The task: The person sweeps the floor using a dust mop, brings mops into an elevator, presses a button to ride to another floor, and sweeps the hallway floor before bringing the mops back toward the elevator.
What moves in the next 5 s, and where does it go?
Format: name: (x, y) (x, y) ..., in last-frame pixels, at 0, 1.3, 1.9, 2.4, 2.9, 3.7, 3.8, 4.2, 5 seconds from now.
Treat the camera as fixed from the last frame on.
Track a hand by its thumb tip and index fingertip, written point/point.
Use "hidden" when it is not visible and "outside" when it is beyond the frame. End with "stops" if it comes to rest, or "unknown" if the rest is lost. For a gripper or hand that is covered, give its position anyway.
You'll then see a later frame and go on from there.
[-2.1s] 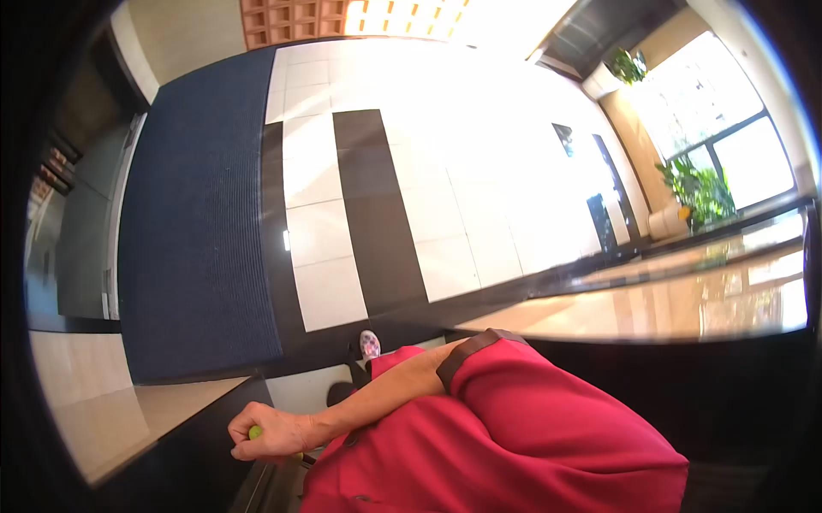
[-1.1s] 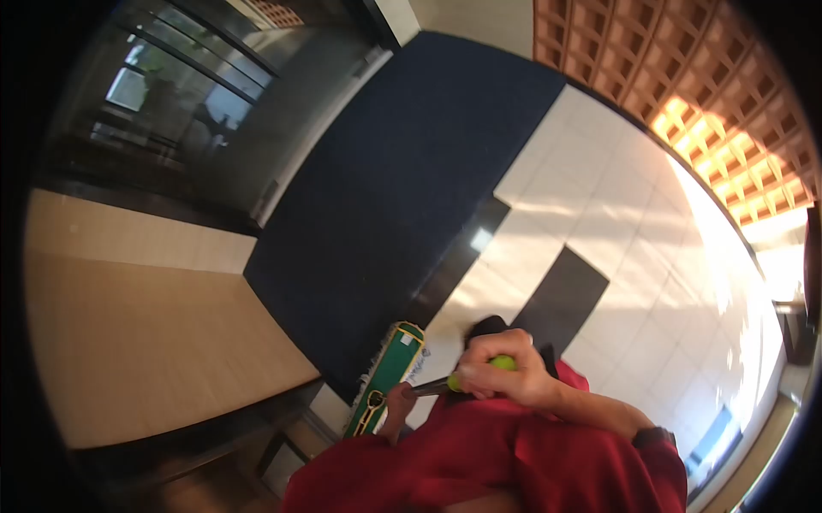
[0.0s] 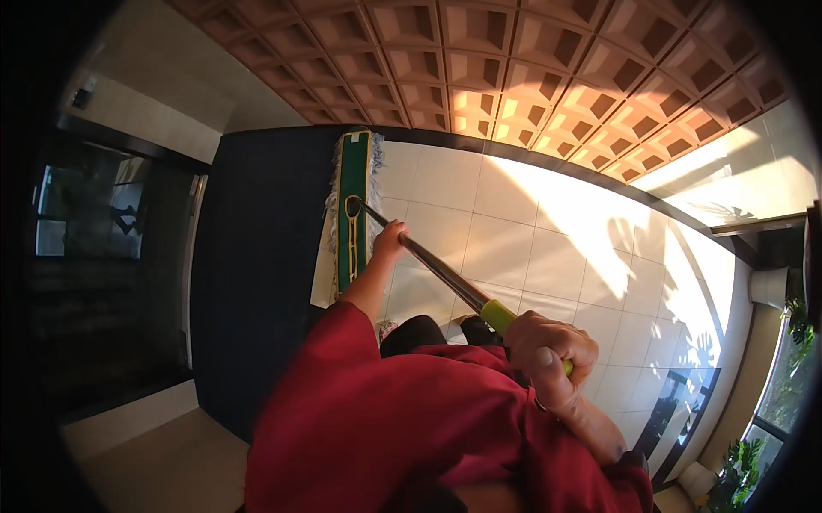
dust mop with lime-green grip: (353, 206) (775, 248) (795, 274) (788, 266) (791, 260) (793, 331) (794, 340) (788, 369) (759, 446)
left hand: (407, 233)/(403, 232) (727, 262)/(726, 260) (771, 302)/(771, 300) (767, 291)/(767, 291) (773, 279)/(774, 277) (767, 335)/(767, 334) (772, 343)/(771, 341) (767, 372)/(768, 371) (736, 456)/(736, 456)

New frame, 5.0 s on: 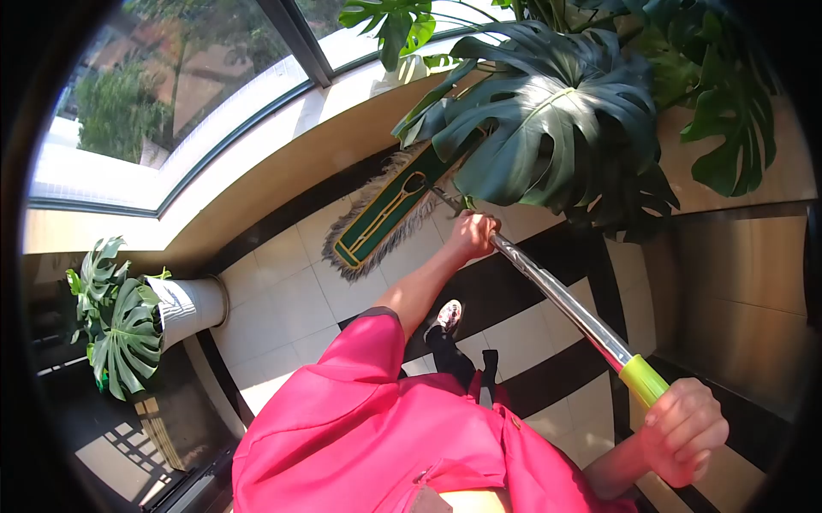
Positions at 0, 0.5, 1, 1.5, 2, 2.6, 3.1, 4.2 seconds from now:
dust mop with lime-green grip: (415, 183) (367, 325) (338, 475) (478, 487) (639, 405) (582, 476) outside outside
left hand: (493, 233)/(490, 230) (480, 286)/(480, 281) (406, 422)/(399, 421) (452, 434)/(446, 435) (622, 414)/(624, 412) (609, 455)/(610, 452) (469, 497)/(465, 497) (614, 483)/(614, 484)
right hand: (701, 451)/(680, 452) (705, 512)/outside outside outside outside outside outside outside

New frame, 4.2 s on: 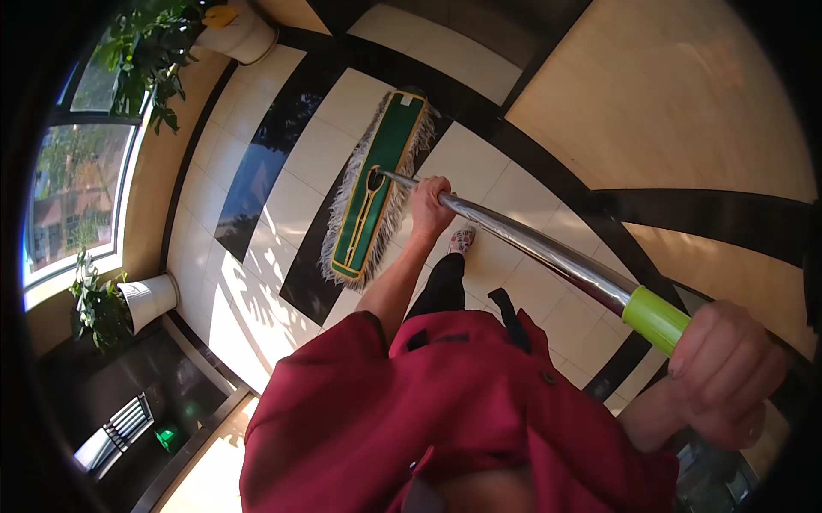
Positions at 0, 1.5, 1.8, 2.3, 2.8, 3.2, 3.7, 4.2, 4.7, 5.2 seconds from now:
dust mop with lime-green grip: (376, 178) (680, 310) (693, 329) (673, 371) (629, 425) (581, 480) (608, 481) (670, 456) (732, 392) (732, 389)
left hand: (449, 193)/(444, 192) (622, 324)/(622, 323) (642, 344)/(641, 342) (669, 384)/(669, 382) (669, 408)/(667, 406) (592, 436)/(589, 435) (595, 448)/(591, 450) (653, 423)/(652, 426) (709, 359)/(709, 359) (719, 354)/(718, 354)
right hand: (738, 420)/(721, 404) (742, 397)/(736, 403) (743, 402)/(739, 408) (744, 435)/(739, 440) (746, 447)/(739, 452) (696, 455)/(691, 458) (688, 458)/(686, 461) (736, 431)/(733, 433) (777, 394)/(774, 394) (787, 367)/(784, 370)

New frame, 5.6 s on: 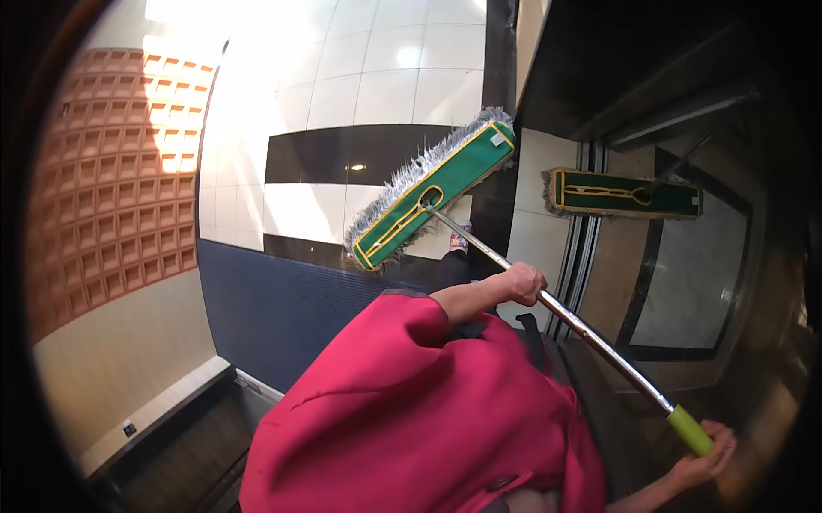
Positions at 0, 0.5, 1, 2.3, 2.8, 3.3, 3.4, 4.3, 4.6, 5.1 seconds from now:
dust mop with lime-green grip: (430, 198) (392, 163) (328, 119) (531, 185) (534, 193) (578, 243) (593, 271) (594, 351) (601, 364) (670, 386)
dust mop with teal grip: (640, 195) (640, 195) (640, 195) (640, 195) (640, 195) (653, 201) (655, 206) (683, 244) (706, 254) (718, 250)
left hand: (532, 291)/(533, 288) (500, 269)/(501, 270) (389, 188)/(391, 184) (524, 184)/(525, 192) (536, 326)/(540, 328) (593, 329)/(590, 335) (597, 346)/(596, 352) (580, 409)/(579, 405) (583, 389)/(587, 390) (663, 407)/(663, 410)
right hand: (730, 430)/(716, 431) (680, 380)/(674, 392) (517, 247)/(523, 226) unknown

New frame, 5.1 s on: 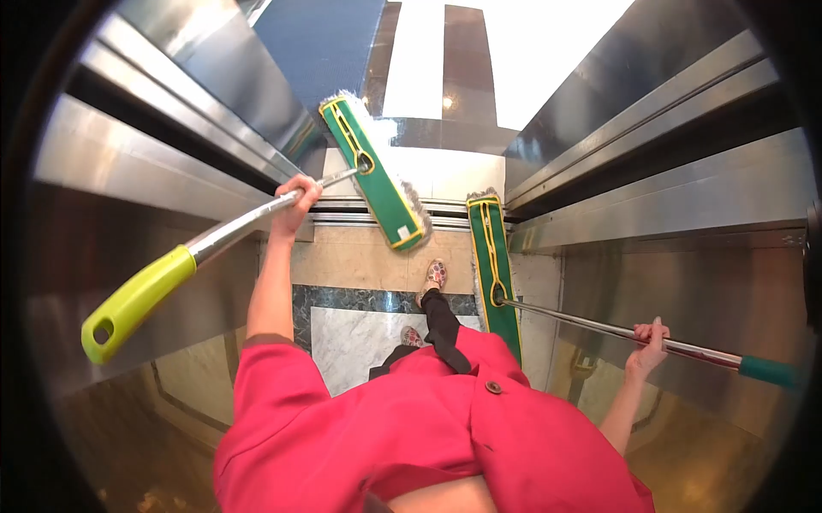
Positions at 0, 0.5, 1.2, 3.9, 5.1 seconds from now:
dust mop with lime-green grip: (365, 163) (349, 317) (360, 413) (378, 338) (406, 493)
dust mop with teal grip: (498, 294) (501, 304) (505, 303) (509, 308) (509, 308)
left hand: (319, 187)/(311, 191) (254, 425)/(253, 425) (274, 425)/(273, 433) (384, 359)/(371, 356) (464, 399)/(457, 396)
right hand: (659, 316)/(654, 330) (642, 283)/(639, 296) (660, 318)/(657, 331) (783, 254)/(794, 243) (647, 410)/(634, 410)

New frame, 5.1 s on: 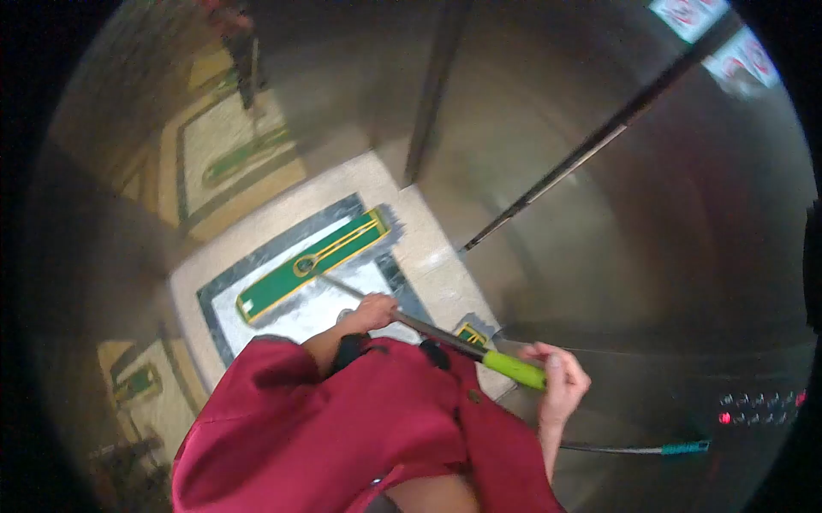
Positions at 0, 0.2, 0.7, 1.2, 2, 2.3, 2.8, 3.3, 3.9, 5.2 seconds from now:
dust mop with lime-green grip: (306, 267) (282, 255) (256, 237) (177, 248) (217, 364) (184, 431) (205, 444) (237, 300) (342, 107) (386, 94)
left hand: (393, 313)/(390, 308) (389, 309)/(386, 306) (331, 290)/(341, 289) (208, 315)/(294, 263) outside outside outside (425, 343)/(478, 270) (404, 81)/(426, 61) (448, 59)/(469, 58)
right hand: (550, 352)/(538, 345) (542, 346)/(529, 342) (471, 339)/(461, 315) (247, 392)/(234, 366) (310, 431)/(328, 398) (259, 491)/(252, 476) (304, 506)/(311, 497) (463, 346)/(464, 310) (720, 89)/(741, 79) (698, 104)/(736, 105)

